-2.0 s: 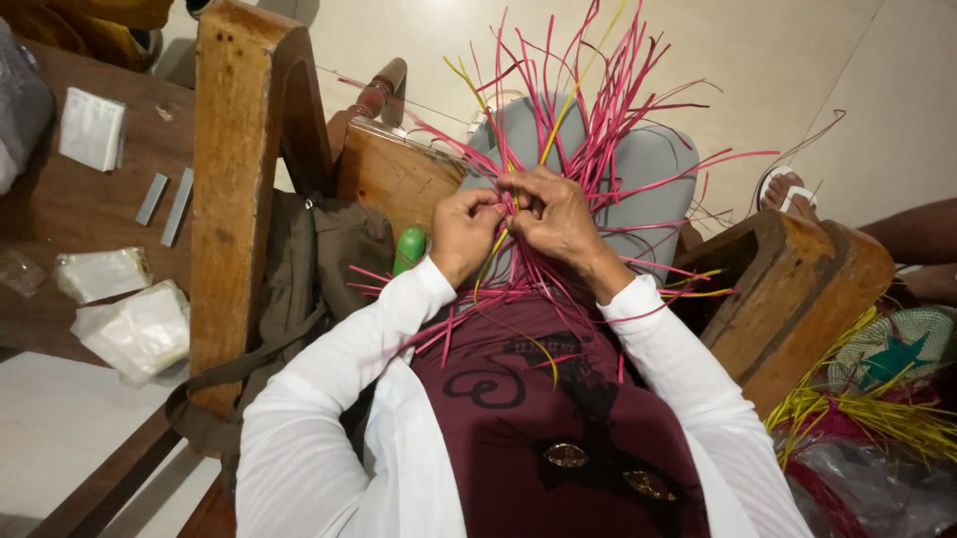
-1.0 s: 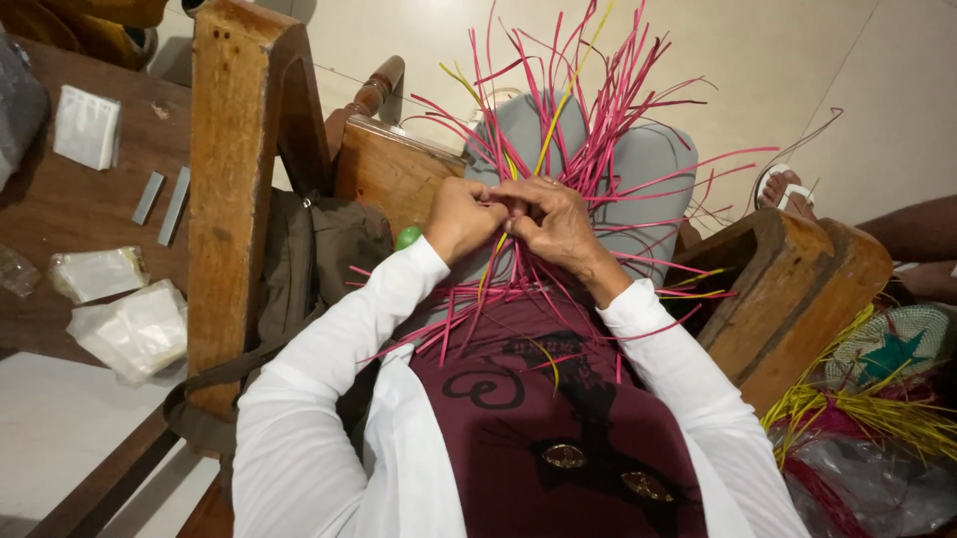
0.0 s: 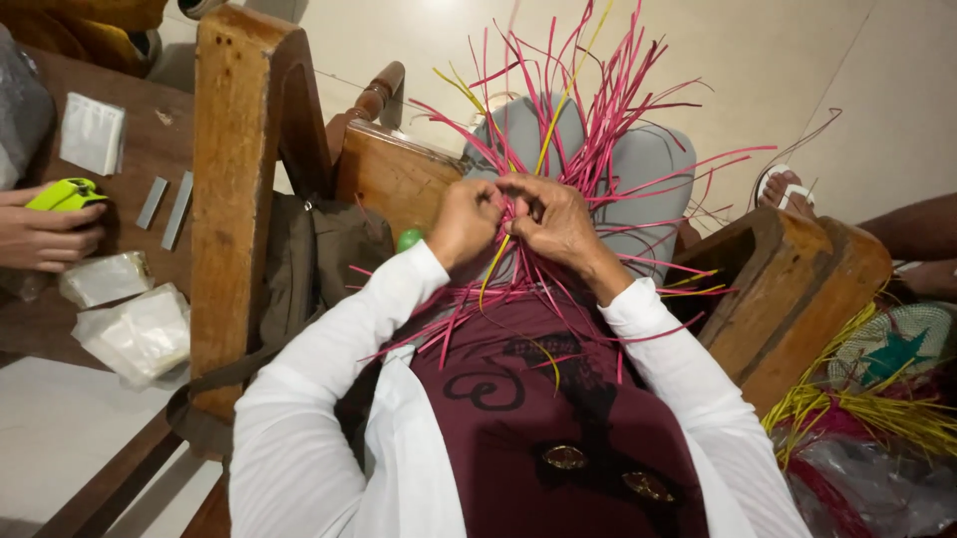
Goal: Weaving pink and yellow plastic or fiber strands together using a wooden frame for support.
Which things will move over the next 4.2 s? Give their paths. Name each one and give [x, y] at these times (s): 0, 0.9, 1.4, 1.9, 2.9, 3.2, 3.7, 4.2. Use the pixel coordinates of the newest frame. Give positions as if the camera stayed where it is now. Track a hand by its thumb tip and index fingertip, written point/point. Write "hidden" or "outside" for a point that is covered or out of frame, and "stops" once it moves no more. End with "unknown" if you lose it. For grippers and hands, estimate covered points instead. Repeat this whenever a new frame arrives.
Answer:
pink and yellow woven piece: [511, 224] [561, 221] stops
bundle of yellow strands: hidden [736, 504] [736, 504] [767, 464] [805, 439] [802, 437] [731, 410] [773, 473]
single yellow strand: hidden hidden hidden hidden hidden hidden [748, 390] [802, 187]
left hand: [493, 204]/[502, 208] [556, 260]/[573, 201] [557, 259]/[575, 198] [566, 269]/[578, 204] [773, 388]/[788, 384] [772, 387]/[798, 377] [712, 359]/[721, 368] [415, 203]/[437, 216]
right hand: [511, 227]/[501, 185] [724, 165]/[720, 113] [819, 514]/[786, 444] [786, 495]/[795, 499] [767, 432]/[782, 428] [764, 434]/[774, 422] [754, 440]/[761, 445] [809, 353]/[824, 310]

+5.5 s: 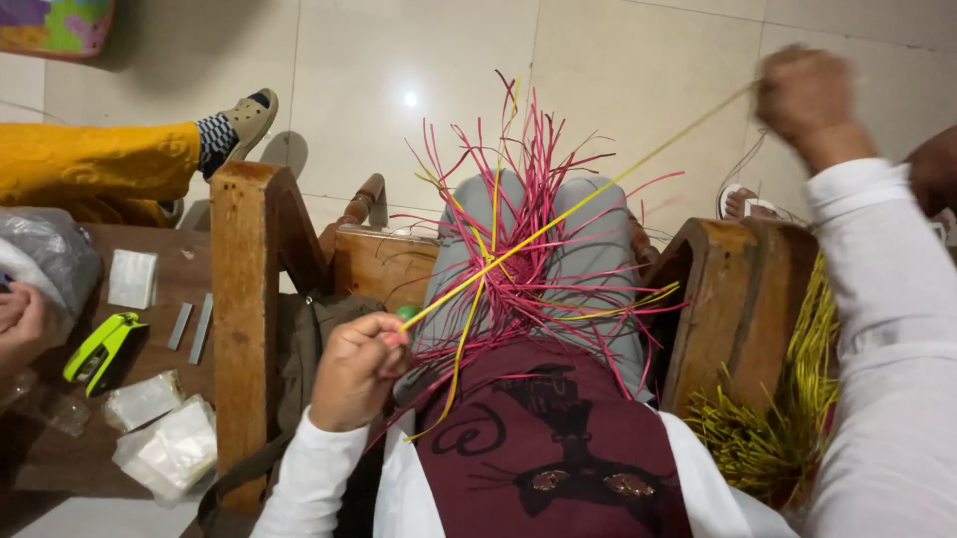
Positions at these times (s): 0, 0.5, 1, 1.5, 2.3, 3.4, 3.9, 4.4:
pink and yellow woven piece: [516, 269] [516, 269] [516, 269] [516, 269] [516, 269] [516, 269] [496, 264] [496, 263]
single yellow strand: [583, 202] [586, 223] [492, 268] [531, 220] [583, 109] [571, 265] [532, 231] [552, 229]
left hand: [397, 341]/[403, 338] [480, 301]/[494, 299] [480, 313]/[490, 315] [404, 347]/[413, 343] [521, 235]/[530, 232] [497, 222]/[504, 223] [457, 245]/[462, 246] [473, 250]/[471, 256]
right hand: [791, 78]/[787, 83] [479, 305]/[469, 295] [514, 243]/[491, 230] [699, 96]/[687, 99] [536, 193]/[538, 184] [498, 216]/[498, 207] [493, 273]/[496, 264] [479, 275]/[485, 279]

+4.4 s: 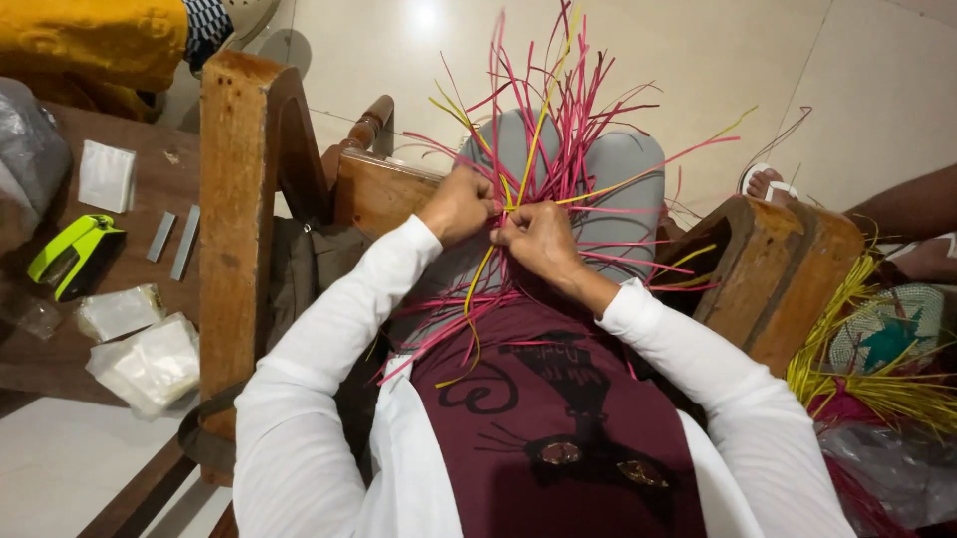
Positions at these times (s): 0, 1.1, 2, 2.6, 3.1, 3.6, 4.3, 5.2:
single yellow strand: [583, 196] [587, 246] [528, 287] [546, 284] [549, 328] [549, 328] [557, 335] [558, 338]
left hand: [493, 207]/[490, 214] [500, 197]/[500, 205] [493, 194]/[492, 205] [506, 203]/[492, 208] [492, 190]/[507, 175] [484, 203]/[484, 198] [502, 204]/[498, 214] [505, 217]/[504, 223]
right hand: [500, 235]/[506, 240] [503, 239]/[509, 247] [492, 225]/[489, 225] [530, 217]/[526, 212] [511, 226]/[509, 214] [515, 225]/[515, 219] [523, 230]/[520, 225] [518, 227]/[514, 234]

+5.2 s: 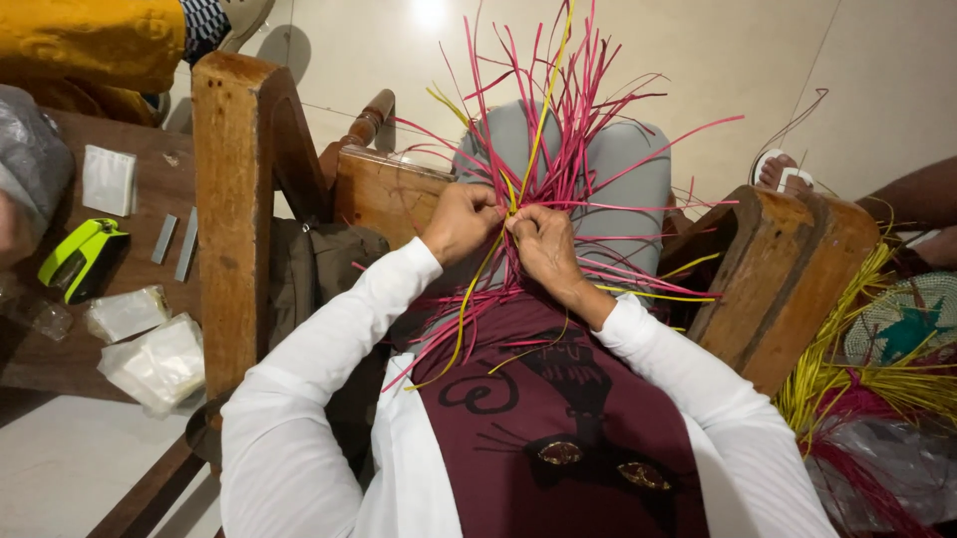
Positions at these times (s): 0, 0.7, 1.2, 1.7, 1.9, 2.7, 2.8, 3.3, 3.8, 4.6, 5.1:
single yellow strand: [556, 335] [556, 335] [560, 333] [565, 330] [562, 308] hidden hidden hidden hidden hidden hidden
right hand: [514, 223]/[510, 230] [517, 218]/[517, 213] [503, 238]/[497, 230] [515, 233]/[514, 236] [520, 200]/[517, 204] [518, 236]/[516, 238] [518, 239]/[520, 242] [508, 210]/[497, 202] [499, 225]/[491, 203] [512, 226]/[496, 210] [509, 219]/[502, 215]

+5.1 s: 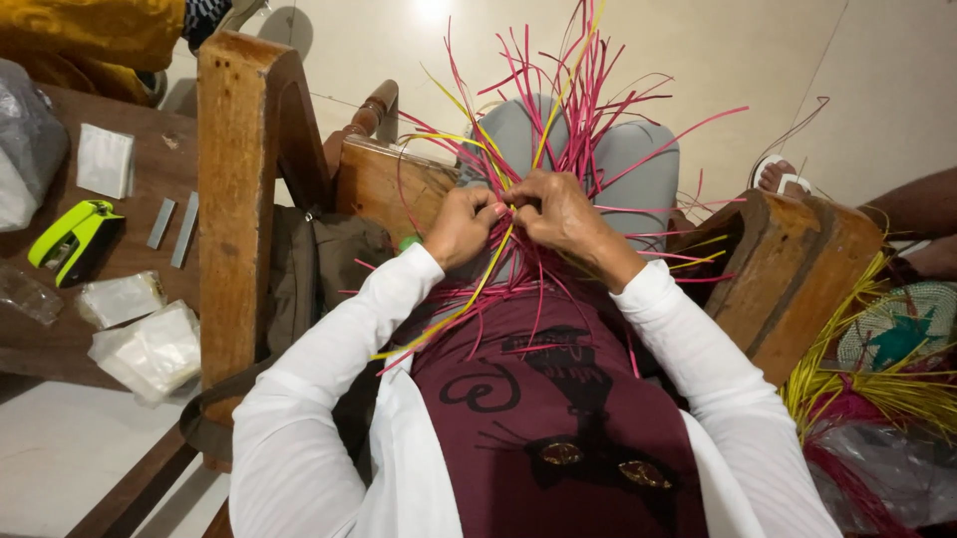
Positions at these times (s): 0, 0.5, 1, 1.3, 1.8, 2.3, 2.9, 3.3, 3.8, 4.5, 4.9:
pink and yellow woven piece: [513, 221] [512, 220] [509, 222] [510, 222] [510, 222] [510, 223] [511, 225] [514, 225] [514, 218] [530, 230] [549, 230]
left hand: [503, 203]/[501, 215] [497, 200]/[496, 212] [494, 200]/[497, 212] [496, 203]/[497, 214] [496, 206]/[499, 203] [489, 209]/[498, 213] [497, 211]/[503, 213] [503, 210]/[499, 217] [503, 177]/[500, 182] [514, 210]/[507, 209] [524, 230]/[514, 225]
right hand: [518, 214]/[512, 211] [511, 223]/[518, 221] [523, 218]/[519, 231] [517, 217]/[518, 219] [500, 209]/[500, 183] [514, 215]/[495, 212] [514, 209]/[513, 201] [505, 239]/[512, 249] [498, 243]/[510, 246] [545, 264]/[561, 255] [766, 304]/[769, 292]

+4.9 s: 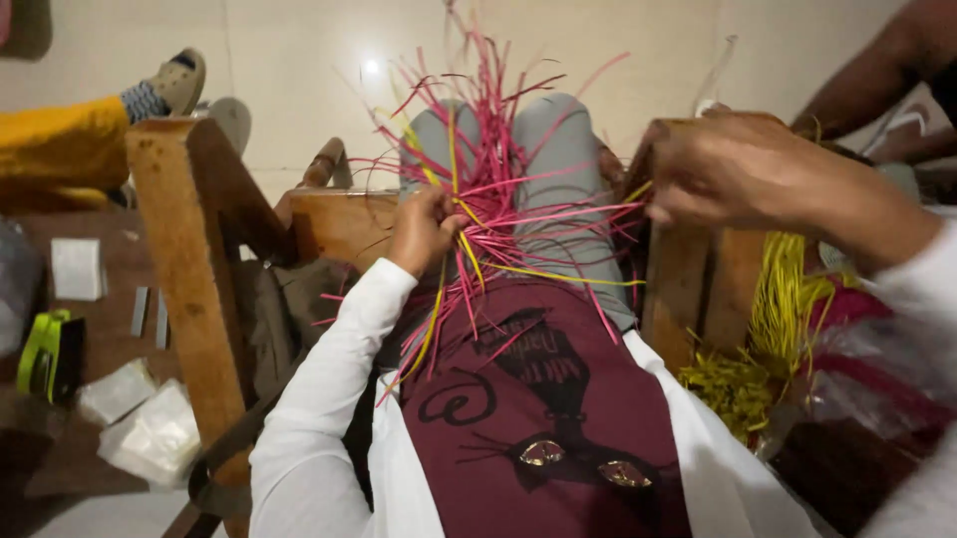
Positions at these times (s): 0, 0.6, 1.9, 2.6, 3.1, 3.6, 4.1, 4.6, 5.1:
bundle of yellow strands: [730, 389] [727, 362] [759, 313] [791, 324] [724, 308] [728, 320] [884, 345] stops
long bundle of yellow strands: [785, 291] [785, 291] [785, 291] [785, 291] [785, 291] [785, 291] [826, 271] [954, 287] [825, 279]
left hand: [459, 222]/[446, 219] [489, 229]/[477, 220] [680, 264]/[682, 258] [705, 264]/[695, 268] [594, 242]/[584, 236] [569, 239]/[574, 222] [669, 319]/[672, 308] [660, 303]/[656, 301] [652, 324]/[652, 318]
right hand: [663, 212]/[665, 201] [733, 351]/[765, 368] [708, 293]/[721, 277] [707, 299]/[723, 279] [710, 307]/[719, 288] [735, 326]/[741, 306] [761, 268]/[812, 255] [867, 311]/[891, 317] [796, 324]/[803, 339]

